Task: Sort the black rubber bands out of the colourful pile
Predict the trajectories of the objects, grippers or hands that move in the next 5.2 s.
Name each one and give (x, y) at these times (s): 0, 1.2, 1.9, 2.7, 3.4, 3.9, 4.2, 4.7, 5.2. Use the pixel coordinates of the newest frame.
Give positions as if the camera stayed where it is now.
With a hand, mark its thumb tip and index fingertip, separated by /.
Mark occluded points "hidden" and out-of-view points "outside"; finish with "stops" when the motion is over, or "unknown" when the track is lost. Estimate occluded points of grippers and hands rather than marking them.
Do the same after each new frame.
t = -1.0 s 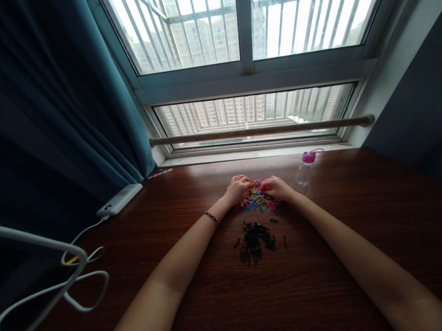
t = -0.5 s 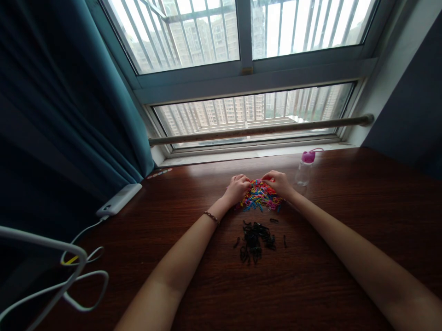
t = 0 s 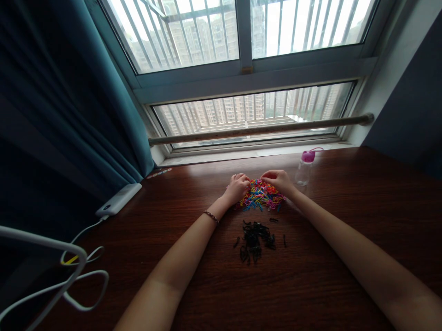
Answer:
black rubber band: (261, 179) (259, 213) hidden hidden hidden hidden hidden hidden hidden
black rubber band: hidden hidden (246, 180) (259, 208) (257, 219) (257, 219) (257, 219) (257, 219) hidden
black rubber band: hidden hidden hidden hidden hidden hidden (255, 187) (260, 198) (259, 221)
black rubber band: hidden hidden hidden hidden hidden hidden (269, 182) (269, 182) (272, 222)
left hand: (250, 188)/(251, 189) (249, 188)/(251, 190) (246, 180)/(246, 178) (258, 208)/(259, 207) (262, 192)/(266, 191) (259, 192)/(262, 193) (257, 189)/(258, 189) (259, 203)/(260, 202) (259, 218)/(259, 224)
right hand: (262, 180)/(261, 180) (266, 207)/(260, 210) (265, 179)/(263, 181) (269, 170)/(265, 183) (268, 190)/(271, 190) (271, 190)/(272, 190) (269, 184)/(269, 185) (270, 183)/(269, 184) (280, 217)/(273, 220)

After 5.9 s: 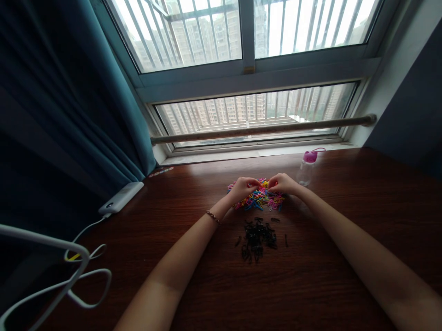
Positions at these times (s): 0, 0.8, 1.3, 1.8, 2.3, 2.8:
black rubber band: hidden (270, 184) (268, 181) (267, 207) hidden hidden
black rubber band: hidden hidden (252, 191) (253, 191) (257, 226) hidden
left hand: (259, 187)/(262, 186) (259, 192)/(262, 191) (252, 193)/(254, 193) (254, 191)/(254, 191) (255, 227)/(258, 231) (262, 194)/(262, 195)
right hand: (269, 191)/(269, 190) (271, 185)/(270, 185) (269, 184)/(268, 183) (270, 210)/(268, 212) (265, 202)/(267, 206) (269, 201)/(266, 201)

